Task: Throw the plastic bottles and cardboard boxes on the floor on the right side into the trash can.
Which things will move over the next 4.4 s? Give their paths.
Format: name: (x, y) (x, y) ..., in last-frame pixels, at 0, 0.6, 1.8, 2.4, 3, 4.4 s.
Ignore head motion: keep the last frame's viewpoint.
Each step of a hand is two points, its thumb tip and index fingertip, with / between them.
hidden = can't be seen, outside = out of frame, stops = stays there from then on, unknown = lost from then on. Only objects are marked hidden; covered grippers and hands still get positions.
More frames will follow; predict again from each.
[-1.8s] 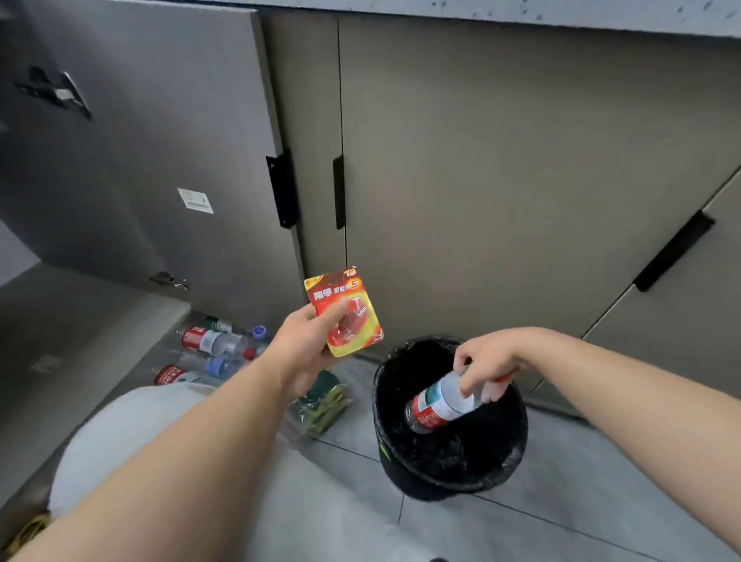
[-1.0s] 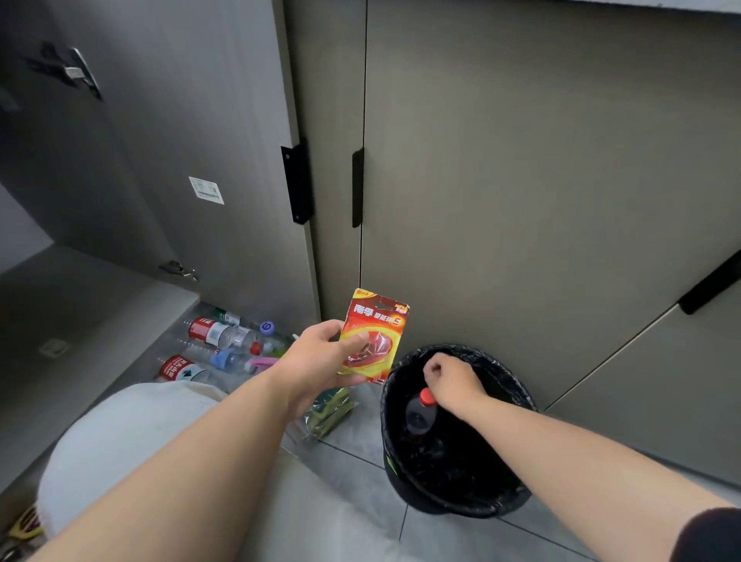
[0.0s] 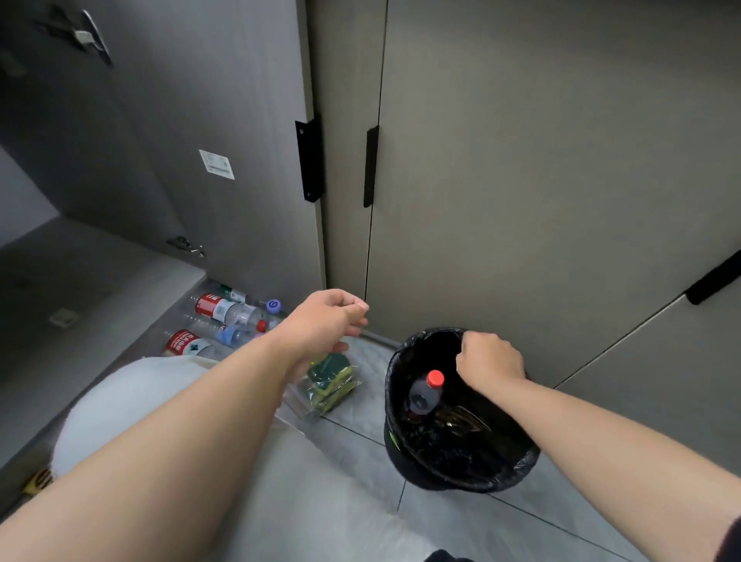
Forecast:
clear bottle with red cap and red label: (226, 311) (189, 294) (83, 396) (81, 343) (296, 267) (365, 334)
clear bottle with dark green label and white cap: hidden hidden (163, 373) (174, 341) (390, 305) (414, 408)
left hand: (361, 304)/(364, 311) (142, 329)/(151, 332) (98, 382)/(105, 391) (101, 328)/(98, 336) (331, 245)/(329, 266) (382, 318)/(372, 335)
right hand: (466, 352)/(464, 353) (241, 316)/(241, 314) (183, 392)/(190, 366) (172, 357)/(195, 347) (383, 322)/(397, 314) (423, 408)/(411, 395)

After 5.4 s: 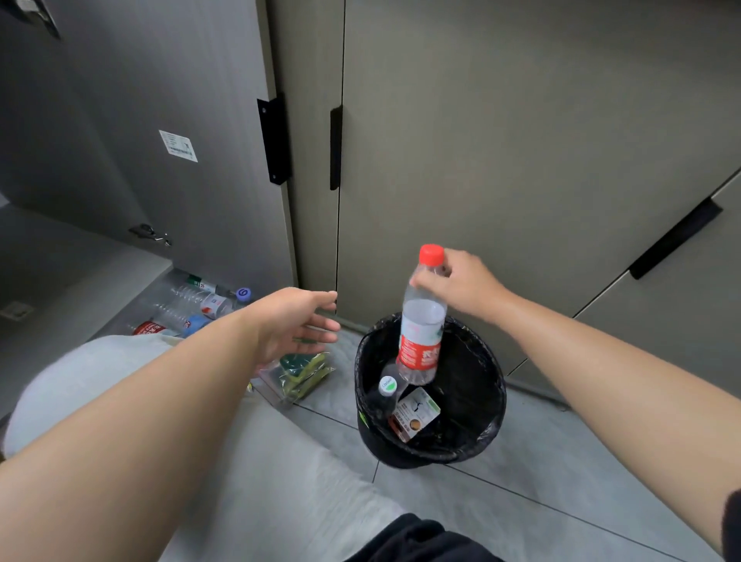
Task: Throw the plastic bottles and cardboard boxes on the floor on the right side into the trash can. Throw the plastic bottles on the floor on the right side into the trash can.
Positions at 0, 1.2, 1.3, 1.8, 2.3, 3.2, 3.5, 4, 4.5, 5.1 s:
clear bottle with red cap and red label: (423, 319) (406, 421) stops
clear bottle with red cap and red label: (152, 330) (152, 330) (152, 330) (152, 330) (152, 345) (98, 389) (73, 355) (169, 252) (343, 302) (339, 311)
clear bottle with blue label: (195, 323) (195, 323) (195, 323) (195, 323) (195, 323) (182, 335) (158, 329) (251, 274) (456, 367) (420, 366)
left hand: (334, 297)/(337, 313) (244, 272)/(245, 285) (176, 271)/(177, 281) (133, 368)/(137, 370) (118, 378)/(120, 376) (112, 372)/(112, 379) (87, 338)/(94, 349) (201, 244)/(199, 252) (359, 307)/(351, 303) (355, 313)/(341, 313)
right hand: (414, 277)/(427, 282) (324, 341)/(323, 342) (268, 319)/(261, 319) (181, 335)/(181, 325) (161, 369)/(176, 342) (182, 343)/(202, 318) (146, 342)/(177, 319) (235, 273)/(252, 268) (456, 370)/(473, 365) (428, 366)/(436, 349)

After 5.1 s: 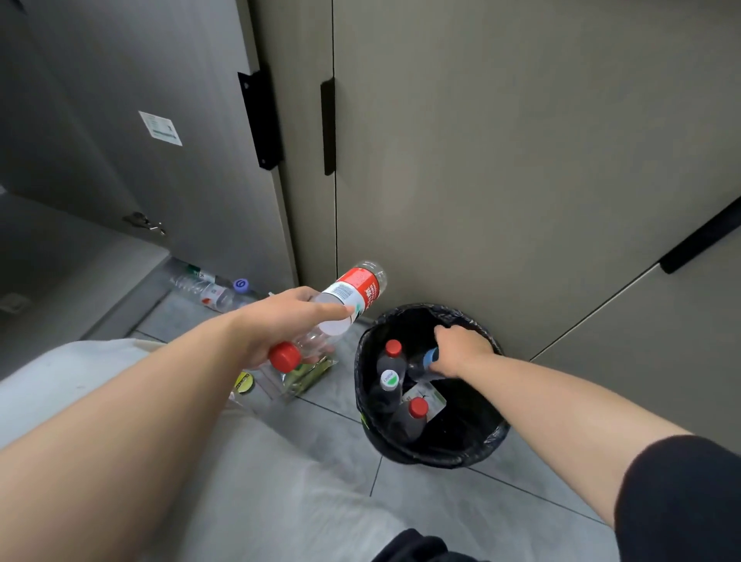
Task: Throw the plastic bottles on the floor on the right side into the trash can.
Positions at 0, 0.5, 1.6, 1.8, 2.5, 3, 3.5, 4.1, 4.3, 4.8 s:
clear bottle with red cap and red label: (333, 312) (327, 313) (414, 308) (451, 339) (441, 429) stops
clear bottle with blue label: (426, 363) (412, 359) (420, 357) stops
clear bottle with white and red label and white cap: (208, 293) (208, 293) (208, 293) (208, 293) (208, 293) (208, 293) (208, 293) (197, 302) (180, 329) (133, 360)
left hand: (353, 312)/(339, 310) (345, 315)/(331, 311) (343, 262)/(354, 285) (344, 291)/(344, 303) (334, 299)/(335, 308) (143, 284)/(137, 294) (123, 359)/(132, 364) (130, 360)/(139, 360) (133, 344)/(139, 349) (143, 349)/(141, 352)
right hand: (434, 364)/(443, 345) (418, 357)/(420, 339) (397, 303)/(410, 264) (433, 319)/(444, 297) (424, 426)/(433, 414) (246, 301)/(243, 304) (178, 319)/(184, 298) (195, 313)/(205, 283) (161, 329)/(188, 308) (193, 306)/(200, 278)

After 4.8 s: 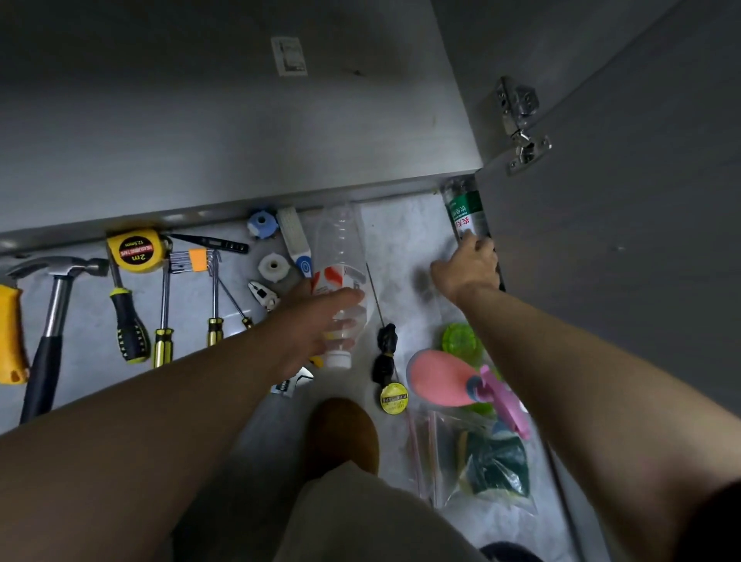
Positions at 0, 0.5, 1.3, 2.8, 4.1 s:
clear bottle with white and red label and white cap: (338, 284) (327, 279) (375, 271) outside outside
clear bottle with green and white label and green cap: (470, 225) (435, 233) (468, 261) outside outside
left hand: (363, 295)/(354, 285) (349, 287)/(339, 274) (408, 315)/(385, 287) outside outside
right hand: (434, 262)/(468, 233) (412, 270)/(449, 235) (448, 316)/(473, 291) outside outside

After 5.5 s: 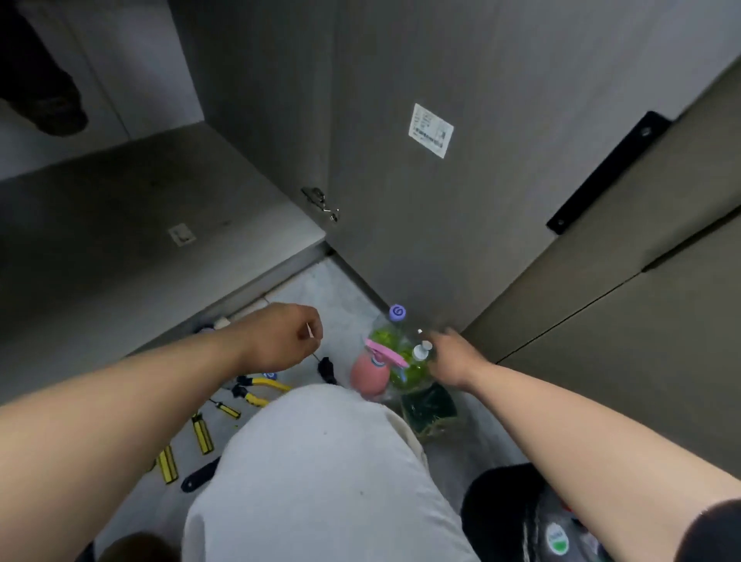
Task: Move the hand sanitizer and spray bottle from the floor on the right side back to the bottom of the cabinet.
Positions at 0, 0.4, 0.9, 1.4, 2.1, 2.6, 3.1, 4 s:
pump bottle of green hand sanitizer: (415, 369) (412, 363) (352, 269) (254, 286) (230, 272) (253, 281) (294, 286) (335, 288)
pink spray bottle: (372, 372) (372, 372) (372, 372) (362, 371) (326, 272) (317, 262) stops
left hand: (320, 337)/(323, 339) (334, 334)/(339, 331) (374, 302)/(349, 245) (266, 303)/(234, 272) (237, 267)/(211, 265) (258, 283)/(230, 273) (289, 300)/(267, 270) (276, 295)/(269, 308)
right hand: (426, 362)/(419, 337) (429, 338)/(430, 337) (373, 220)/(357, 227) (381, 359)/(391, 352) (317, 242)/(337, 244) (315, 233)/(332, 223) (297, 232)/(307, 243) (347, 268)/(352, 265)

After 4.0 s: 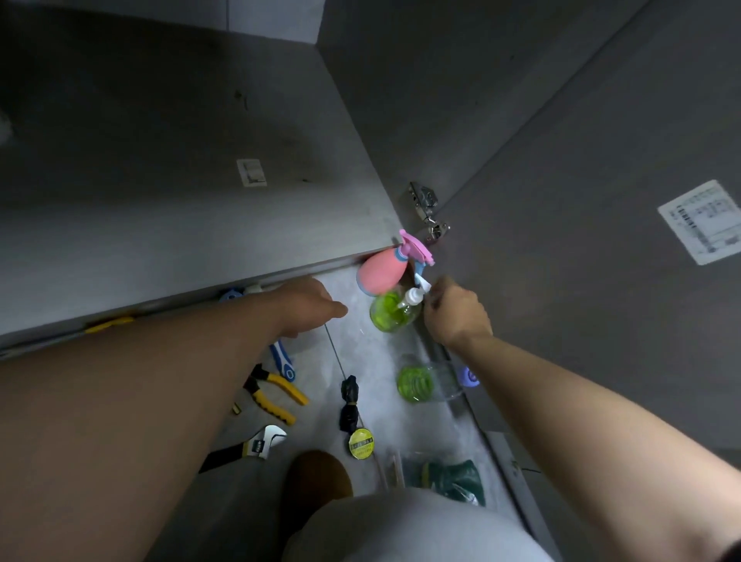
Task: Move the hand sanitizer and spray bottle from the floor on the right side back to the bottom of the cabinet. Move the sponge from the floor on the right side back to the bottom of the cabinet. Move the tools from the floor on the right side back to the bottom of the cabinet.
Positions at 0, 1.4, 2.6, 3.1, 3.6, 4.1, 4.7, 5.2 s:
clear bag of green and yellow sponges: (443, 480) (436, 501) (344, 353) (356, 295) stops
small black cord bundle: (348, 403) (348, 403) (348, 403) (348, 403) (365, 371) (364, 357) stops
tape roll with yellow label: (361, 444) (361, 444) (361, 444) (363, 437) (359, 443) (361, 442) (380, 389) (380, 389)
brush with blue and white handle: (280, 355) (280, 355) (280, 355) (280, 355) (280, 355) (280, 355) (279, 331) (301, 347)
left hand: (348, 306)/(329, 313) (372, 406)/(361, 400) (371, 341)/(344, 346) (358, 280)/(353, 293) (343, 286)/(308, 289) (286, 406)/(292, 367) (265, 412)/(280, 374) (263, 425)/(279, 377)
right hand: (429, 300)/(433, 297) (458, 480)/(449, 522) (374, 363)/(376, 341) (349, 430)/(371, 411) (360, 389)/(359, 370) (346, 445)/(364, 420) (291, 381)/(301, 365) (302, 381)/(314, 369)

